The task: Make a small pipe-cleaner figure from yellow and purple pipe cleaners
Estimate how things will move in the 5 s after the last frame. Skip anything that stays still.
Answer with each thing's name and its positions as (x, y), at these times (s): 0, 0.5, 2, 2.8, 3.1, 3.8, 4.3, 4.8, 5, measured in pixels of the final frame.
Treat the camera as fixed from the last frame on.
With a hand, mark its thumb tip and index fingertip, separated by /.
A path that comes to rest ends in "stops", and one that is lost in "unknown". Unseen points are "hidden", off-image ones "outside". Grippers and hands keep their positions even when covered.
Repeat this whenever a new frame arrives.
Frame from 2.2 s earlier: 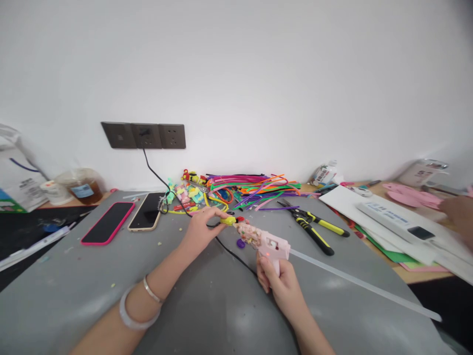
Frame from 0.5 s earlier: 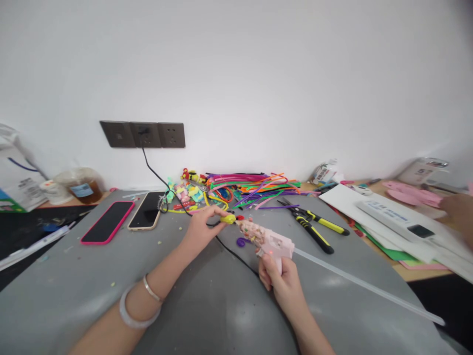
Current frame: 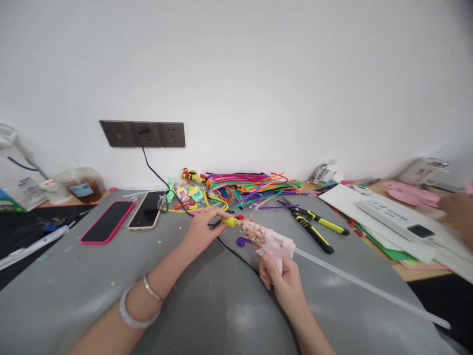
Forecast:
pink hot glue gun: (272, 244) (272, 244) (294, 234) (279, 230) (278, 232) (286, 231) stops
yellow pipe-cleaner coil: (230, 222) (230, 222) (228, 216) (233, 226) (233, 225) (234, 226) (237, 232) (239, 235) (238, 231)
purple pipe-cleaner spiral: (241, 242) (241, 242) (241, 242) (241, 242) (241, 242) (251, 227) (251, 232) (241, 246) (237, 245)
left hand: (229, 223)/(231, 220) (228, 222)/(230, 220) (229, 221)/(225, 216) (231, 229)/(231, 226) (232, 228)/(231, 224) (236, 232)/(234, 227) (240, 240)/(239, 231) (241, 242)/(240, 236) (241, 238)/(239, 233)
right hand: (261, 254)/(262, 274) (261, 254)/(254, 259) (289, 242)/(279, 254) (277, 240)/(285, 251) (281, 239)/(288, 248) (244, 230)/(247, 228) (249, 222)/(254, 226) (239, 223)/(245, 230) (239, 223)/(241, 229)

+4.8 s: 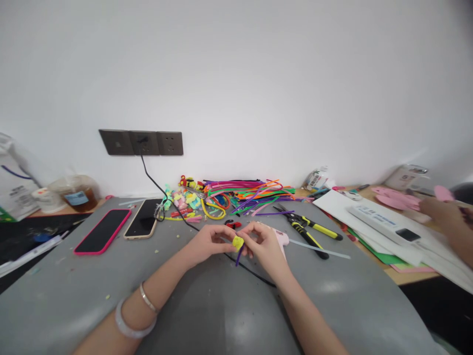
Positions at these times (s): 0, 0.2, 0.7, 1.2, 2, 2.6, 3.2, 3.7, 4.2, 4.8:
yellow pipe-cleaner coil: (237, 243) (236, 238) (235, 237) (233, 233) (231, 232) (231, 234) (231, 233) (230, 226) (232, 234) (233, 241)
purple pipe-cleaner spiral: (239, 253) (235, 252) (227, 247) (241, 234) (239, 237) (238, 238) (239, 237) (240, 227) (240, 242) (237, 249)
left hand: (240, 249)/(238, 244) (239, 245)/(237, 241) (237, 242)/(235, 238) (235, 240)/(230, 234) (232, 234)/(228, 232) (231, 235)/(229, 232) (232, 235)/(230, 233) (230, 228)/(225, 226) (232, 234)/(231, 231) (234, 238)/(235, 239)
right hand: (237, 230)/(243, 237) (237, 230)/(239, 237) (236, 235)/(239, 238) (243, 231)/(246, 236) (242, 236)/(245, 246) (240, 236)/(243, 246) (242, 235)/(244, 242) (266, 228)/(267, 236) unknown

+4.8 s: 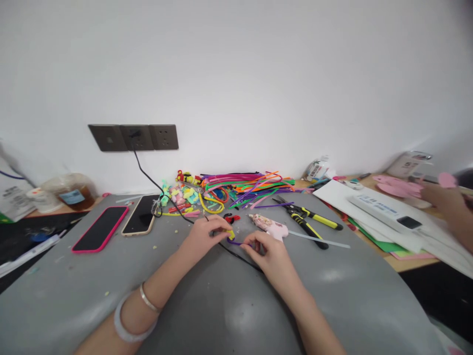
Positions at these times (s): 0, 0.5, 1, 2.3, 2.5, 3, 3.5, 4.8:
right hand: (242, 245)/(244, 250) (241, 247)/(243, 251) (242, 248)/(243, 252) (245, 247)/(244, 252) (249, 240)/(244, 246) (249, 242)/(244, 245) (253, 238)/(245, 244) (242, 222)/(241, 225)

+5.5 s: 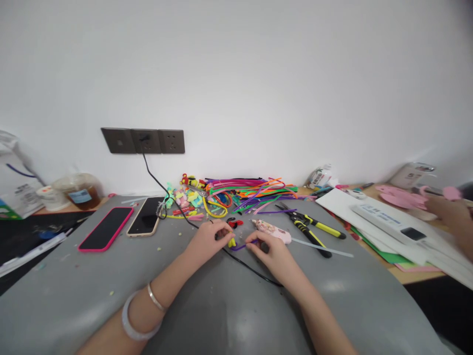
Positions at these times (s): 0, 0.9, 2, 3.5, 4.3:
right hand: (248, 243)/(246, 246) (248, 243)/(242, 247) (244, 248)/(241, 252) (248, 242)/(243, 246) (244, 234)/(240, 235)

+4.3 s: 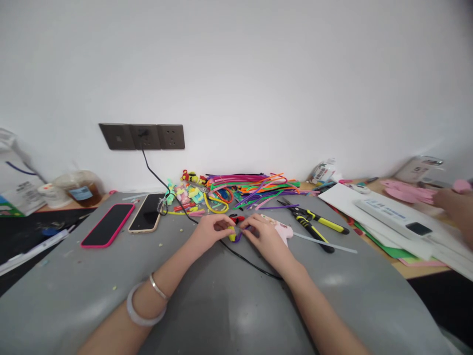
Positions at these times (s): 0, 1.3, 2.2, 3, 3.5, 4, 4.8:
yellow pipe-cleaner coil: (232, 234) (230, 219) (230, 217) (232, 221) (234, 232) (236, 232) (237, 233)
purple pipe-cleaner spiral: (238, 238) (237, 217) (237, 215) (240, 226) (235, 238) stops
left hand: (236, 232)/(235, 229) (230, 219)/(230, 214) (230, 219)/(224, 216) (231, 224)/(226, 224) (226, 232)/(236, 233) (233, 230)/(242, 231) (237, 229)/(242, 233)
right hand: (246, 229)/(241, 231) (251, 221)/(245, 221) (248, 225)/(242, 229) (244, 237)/(241, 237) (239, 242)/(241, 250) (244, 244)/(240, 245) (250, 238)/(242, 243)

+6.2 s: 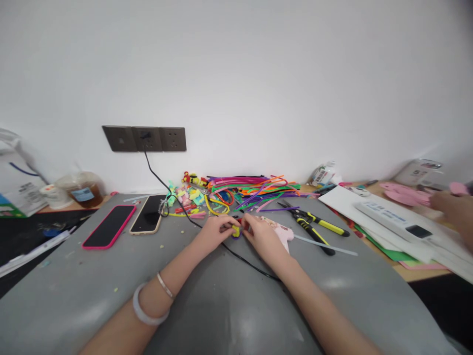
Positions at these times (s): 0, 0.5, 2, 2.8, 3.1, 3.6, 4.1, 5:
yellow pipe-cleaner coil: (236, 231) (232, 230) (233, 220) stops
purple pipe-cleaner spiral: (241, 230) (239, 232) (240, 217) stops
left hand: (232, 231)/(240, 228) (233, 231)/(232, 232) (234, 218)/(226, 220) (239, 224)/(229, 222) (239, 224)/(229, 225) (238, 222)/(227, 225) (239, 228)/(233, 220) (238, 224)/(232, 219)
right hand: (247, 231)/(243, 230) (245, 227)/(242, 225) (245, 220)/(244, 213) (243, 224)/(245, 218) (241, 225)/(244, 217) (240, 225)/(244, 217) (240, 226)/(243, 216) (242, 224)/(245, 228)

